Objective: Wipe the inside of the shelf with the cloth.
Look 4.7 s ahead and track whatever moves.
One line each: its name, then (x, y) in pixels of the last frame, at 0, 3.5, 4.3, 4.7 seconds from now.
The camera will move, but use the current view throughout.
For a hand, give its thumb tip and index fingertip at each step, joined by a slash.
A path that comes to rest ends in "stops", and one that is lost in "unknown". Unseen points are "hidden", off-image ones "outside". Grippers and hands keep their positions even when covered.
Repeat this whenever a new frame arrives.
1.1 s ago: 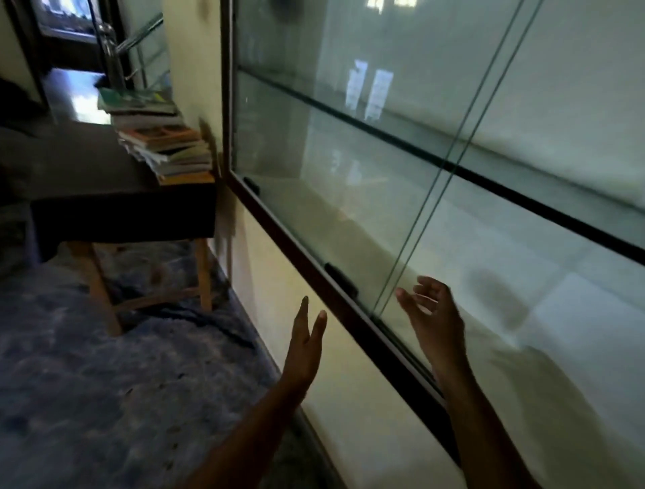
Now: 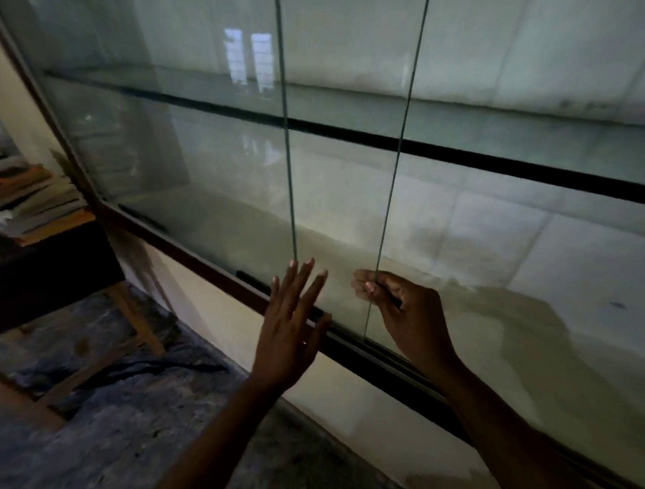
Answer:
sliding glass door panel: (242, 141) (501, 151) (536, 174) (536, 174)
sliding glass door panel: (171, 126) (171, 126) (208, 81) (283, 117)
left hand: (329, 311)/(321, 269) (286, 261)/(298, 215) (284, 226)/(265, 182) (330, 275)/(365, 251)
right hand: (365, 282)/(357, 272) (336, 266)/(339, 241) (293, 227)/(279, 184) (375, 286)/(396, 245)

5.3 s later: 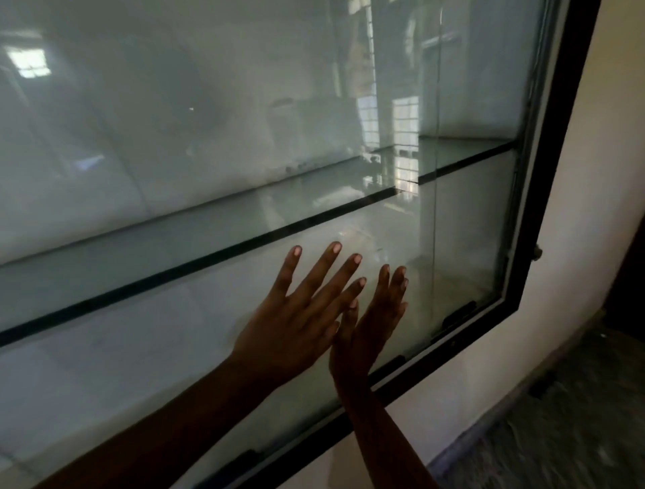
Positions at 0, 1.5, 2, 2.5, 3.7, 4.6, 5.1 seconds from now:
sliding glass door panel: (222, 222) (181, 241) stops
left hand: (343, 315)/(360, 266) (422, 374)/(402, 344) outside unknown
right hand: (362, 292)/(388, 264) (447, 348)/(429, 325) outside unknown

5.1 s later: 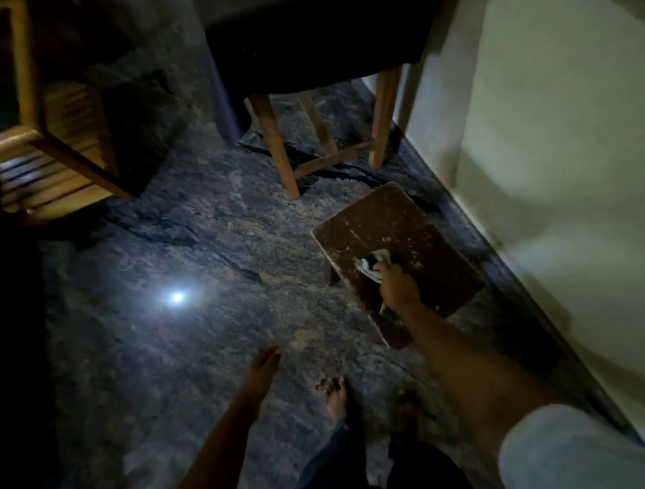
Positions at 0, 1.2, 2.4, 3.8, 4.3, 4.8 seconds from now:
green and white striped cloth: (375, 268) (526, 208) hidden hidden hidden hidden
left hand: (275, 356)/(280, 348) (387, 67)/(404, 41) unknown
right hand: (384, 279)/(378, 265) (550, 190)/(595, 135) unknown

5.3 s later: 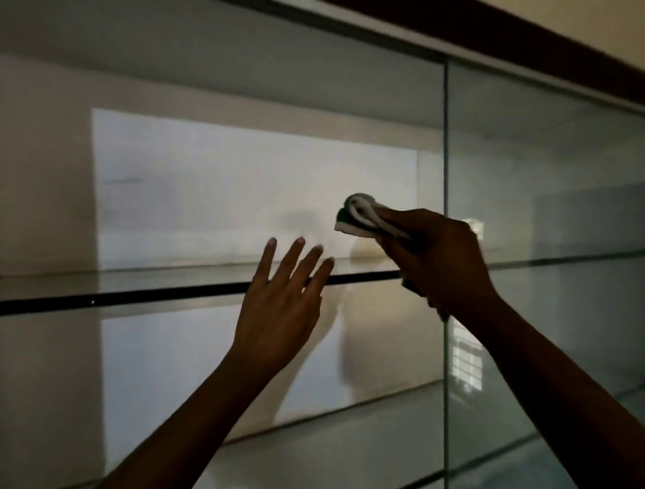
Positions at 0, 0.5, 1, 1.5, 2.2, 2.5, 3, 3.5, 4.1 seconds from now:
green and white striped cloth: (368, 220) (379, 248) (280, 253) (199, 266) (86, 278) (13, 285) (73, 304) (254, 375) (420, 400)
left hand: (309, 295)/(322, 259) (298, 304)/(314, 256) (253, 308)/(251, 254) (95, 312)/(58, 252) (20, 338)/outside (15, 339)/outside (34, 394)/(9, 327) (212, 458)/(212, 410) (323, 480)/(331, 435)
right hand: (376, 230)/(371, 212) (384, 254)/(390, 255) (280, 248)/(278, 252) (203, 264)/(178, 252) outside outside (118, 299)/(55, 309) (299, 379)/(244, 386) (418, 410)/(420, 397)

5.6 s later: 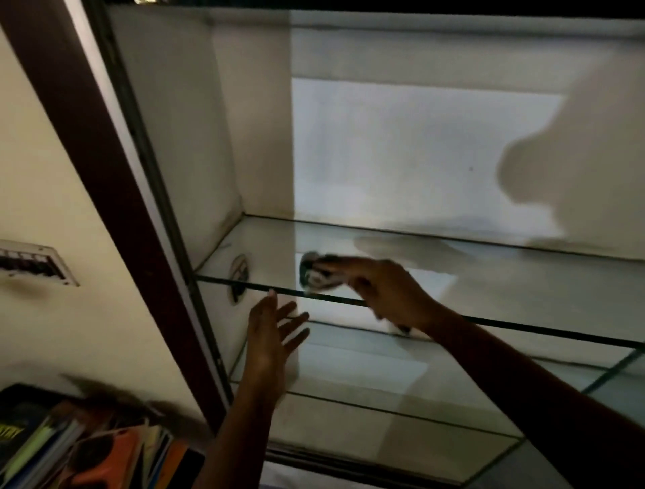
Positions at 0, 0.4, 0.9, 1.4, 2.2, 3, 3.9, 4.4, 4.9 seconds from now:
green and white striped cloth: (322, 272) (296, 226) (232, 234) (246, 295) (473, 358) (486, 355) (311, 373) (268, 322) (246, 364)
left hand: (270, 292)/(276, 286) (236, 276)/(217, 268) (234, 276)/(207, 270) (198, 293)/(224, 278) (402, 383)/(395, 364) (425, 392)/(419, 369) (263, 386)/(262, 381) (261, 386)/(253, 376) (258, 389)/(255, 375)
right hand: (345, 265)/(318, 242) (303, 232)/(285, 212) (249, 243)/(228, 225) (278, 292)/(247, 297) (485, 367)/(478, 344) (471, 372)/(481, 355) (326, 400)/(309, 379) (280, 331)/(268, 315) (274, 382)/(251, 369)

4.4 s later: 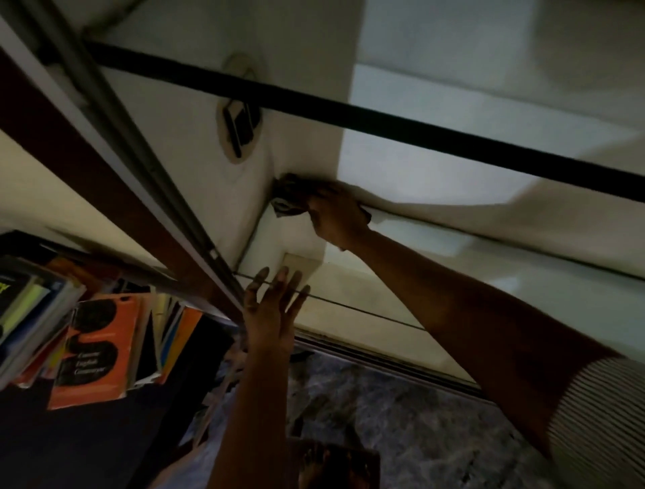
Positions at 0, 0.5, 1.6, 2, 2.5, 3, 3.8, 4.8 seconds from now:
brown wooden stool: (335, 466) (335, 466) (335, 466) (335, 466) (335, 466) outside outside hidden
green and white striped cloth: (292, 196) (261, 253) (292, 398) (307, 488) outside outside outside (464, 449)
left hand: (282, 283)/(271, 271) (278, 289)/(274, 270) (250, 419)/(245, 405) outside outside outside outside (416, 420)/(410, 383)
right hand: (310, 210)/(293, 186) (300, 279)/(268, 260) (294, 405)/(278, 390) outside/(289, 473) outside outside outside (461, 439)/(472, 418)

